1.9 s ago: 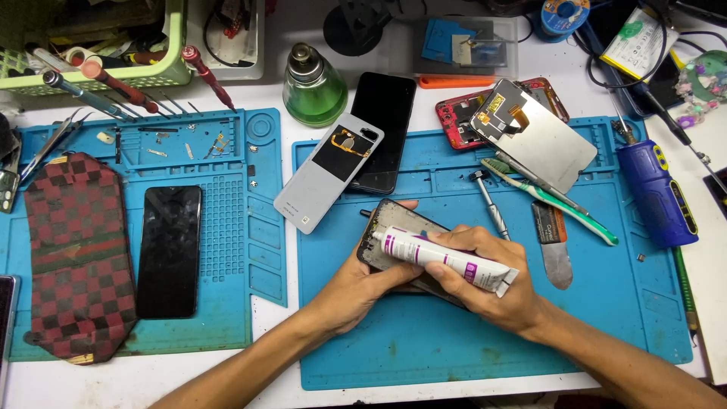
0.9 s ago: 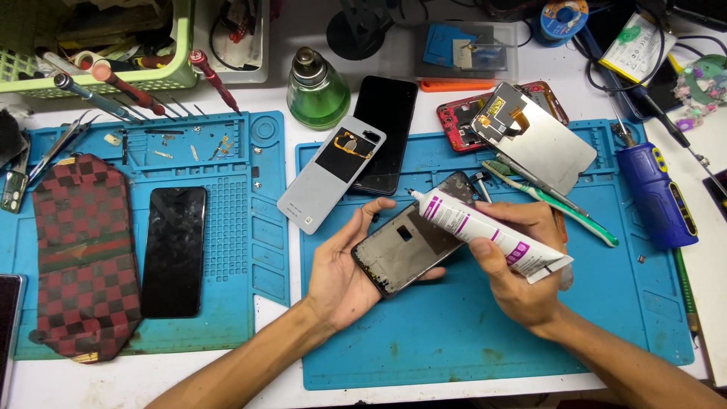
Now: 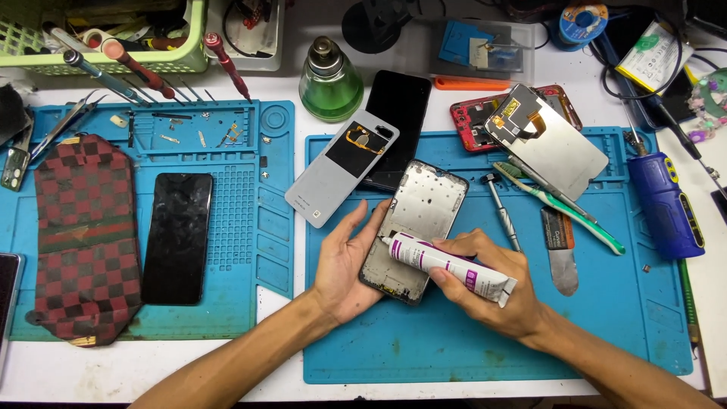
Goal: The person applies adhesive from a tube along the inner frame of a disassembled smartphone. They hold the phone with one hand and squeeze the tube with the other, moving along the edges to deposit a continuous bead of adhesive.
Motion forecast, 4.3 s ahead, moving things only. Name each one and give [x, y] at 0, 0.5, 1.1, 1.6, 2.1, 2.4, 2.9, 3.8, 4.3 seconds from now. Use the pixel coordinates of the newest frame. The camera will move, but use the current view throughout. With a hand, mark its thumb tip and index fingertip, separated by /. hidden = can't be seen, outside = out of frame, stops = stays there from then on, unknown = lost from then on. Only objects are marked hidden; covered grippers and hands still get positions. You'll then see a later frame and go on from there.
smartphone metal frame: [413, 231] [414, 230] [415, 232] [415, 233] [415, 233] [416, 233] [430, 231] stops
white and purple adhesive tube: [449, 267] [447, 268] [445, 274] [443, 279] [442, 282] [442, 282] [483, 261] [460, 267] [447, 277]
left hand: [365, 203]/[400, 202] [366, 203]/[402, 200] [367, 205]/[401, 203] [367, 204]/[403, 201] [368, 205]/[402, 202] [367, 205]/[402, 201] [373, 205]/[426, 201] [371, 203]/[430, 209] [377, 206]/[435, 217]
right hand: [435, 277]/[436, 247] [434, 278]/[435, 250] [432, 282]/[432, 256] [429, 287]/[429, 259] [427, 291]/[427, 259] [426, 292]/[427, 259] [470, 266]/[478, 241] [443, 277]/[449, 246] [432, 287]/[435, 258]

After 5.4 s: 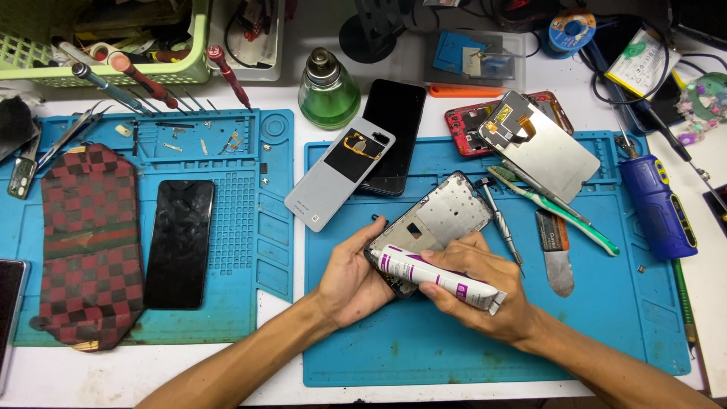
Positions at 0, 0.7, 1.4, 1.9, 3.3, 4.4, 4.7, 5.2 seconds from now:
smartphone metal frame: [428, 233] [426, 228] [414, 220] [413, 220] [410, 215] stops
white and purple adhesive tube: [440, 279] [439, 277] [457, 273] [454, 273] [443, 268] stops
left hand: [383, 218]/[429, 216] [383, 220]/[421, 212] [378, 210]/[404, 186] [380, 217]/[400, 186] [374, 212]/[395, 182] stops
right hand: [423, 289]/[427, 263] [424, 290]/[425, 262] [440, 283]/[448, 256] [439, 283]/[443, 251] [430, 278]/[433, 251] stops

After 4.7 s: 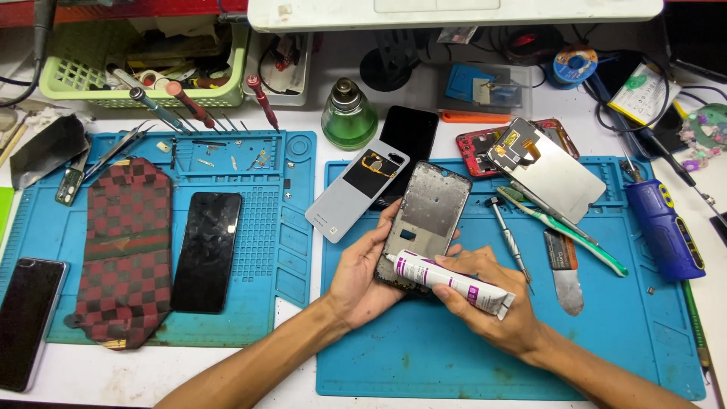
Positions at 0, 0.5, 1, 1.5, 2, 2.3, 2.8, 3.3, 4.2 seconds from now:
smartphone metal frame: [424, 226] [423, 227] [423, 226] [423, 224] [423, 224] [423, 224] [424, 225] [438, 252] [442, 275]
white and purple adhesive tube: [451, 283] [453, 283] [452, 282] [450, 287] [447, 290] [450, 284] [447, 292] [532, 244] [467, 279]
left hand: [391, 225]/[410, 195] [390, 223]/[409, 197] [390, 222]/[409, 196] [389, 221]/[409, 194] [389, 222]/[408, 196] [390, 221]/[409, 195] [390, 222]/[409, 195] [370, 207]/[444, 232] [392, 222]/[446, 274]
right hand: [438, 292]/[439, 259] [439, 292]/[440, 263] [438, 293]/[441, 262] [436, 297]/[437, 268] [435, 300]/[435, 273] [438, 294]/[440, 264] [434, 301]/[437, 281] [522, 244]/[530, 222] [454, 288]/[454, 262]

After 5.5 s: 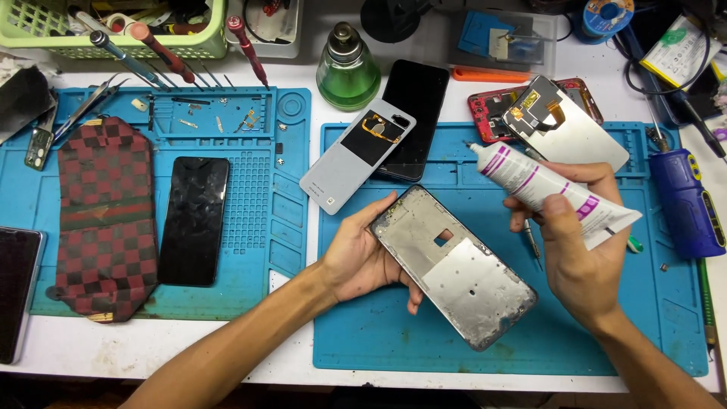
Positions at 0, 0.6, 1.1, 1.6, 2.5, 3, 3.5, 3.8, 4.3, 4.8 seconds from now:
smartphone metal frame: [452, 267] [461, 237] [465, 234] [466, 234] [466, 234] [465, 234] [453, 226] [434, 217] [427, 219] [440, 228]
white and purple adhesive tube: [554, 193] [488, 228] [483, 229] [485, 228] [482, 231] [482, 232] [590, 212] [581, 205] [585, 182] [646, 164]
left hand: [395, 194]/[455, 237] [403, 194]/[461, 224] [400, 194]/[460, 224] [400, 194]/[459, 223] [398, 195]/[458, 223] [397, 194]/[458, 224] [373, 173]/[433, 200] [407, 203]/[414, 210] [427, 268]/[446, 192] [441, 273]/[450, 176]
right hand: [551, 201]/[554, 173] [476, 238]/[479, 208] [471, 238]/[480, 214] [472, 238]/[481, 215] [470, 239]/[479, 219] [468, 242]/[476, 217] [582, 220]/[600, 191] [576, 213]/[588, 186] [583, 195]/[599, 157] [631, 171]/[654, 136]

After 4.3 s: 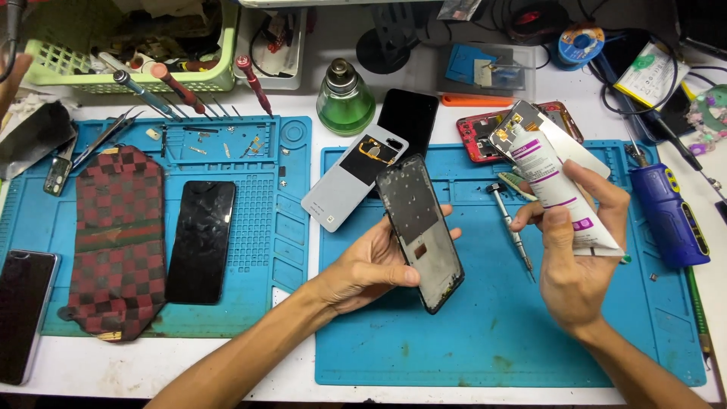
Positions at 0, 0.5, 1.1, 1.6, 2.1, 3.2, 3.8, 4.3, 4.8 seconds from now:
smartphone metal frame: [419, 233] [432, 241] [496, 216] [513, 210] [528, 216] [537, 236] stops
white and purple adhesive tube: [559, 195] [610, 178] [678, 171] [633, 157] [620, 227] [634, 213] [634, 215] stops
left hand: [419, 278]/[437, 208] [433, 281]/[440, 193] [413, 165]/[466, 191] [470, 165]/[525, 174] [510, 186]/[553, 213] [516, 201]/[568, 229] [513, 206]/[564, 225] [513, 201]/[568, 229] [513, 205]/[565, 222]
right hand: [558, 207]/[570, 173] [598, 184]/[614, 153] [674, 177]/[663, 139] [623, 166]/[613, 129] [612, 232]/[615, 202] [621, 212]/[627, 197] stops

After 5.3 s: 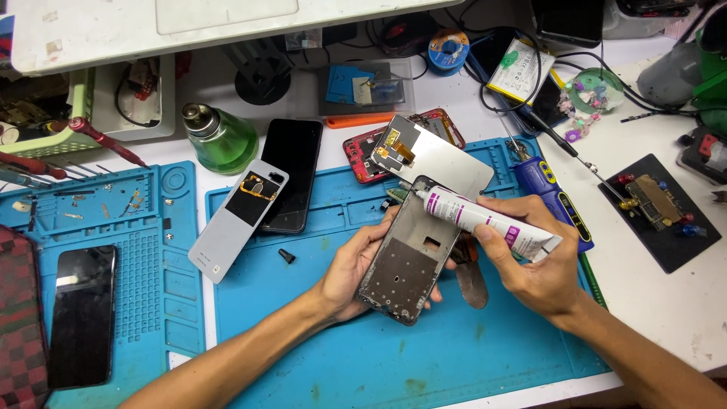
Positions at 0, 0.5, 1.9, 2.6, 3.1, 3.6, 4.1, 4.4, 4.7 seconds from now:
white and purple adhesive tube: [490, 223] [489, 223] [485, 227] [461, 256] [461, 255] [469, 242] [482, 226] stops
left hand: [385, 222]/[441, 226] [383, 222]/[441, 222] [383, 224]/[439, 226] [382, 216]/[416, 203] [384, 216]/[418, 202] [381, 216]/[424, 209] [384, 221]/[433, 217] stops
right hand: [478, 226]/[481, 208] [477, 223]/[481, 207] [475, 226]/[477, 212] [456, 265]/[453, 241] [455, 260]/[452, 236] [461, 248]/[465, 224] [472, 226]/[476, 210] stops

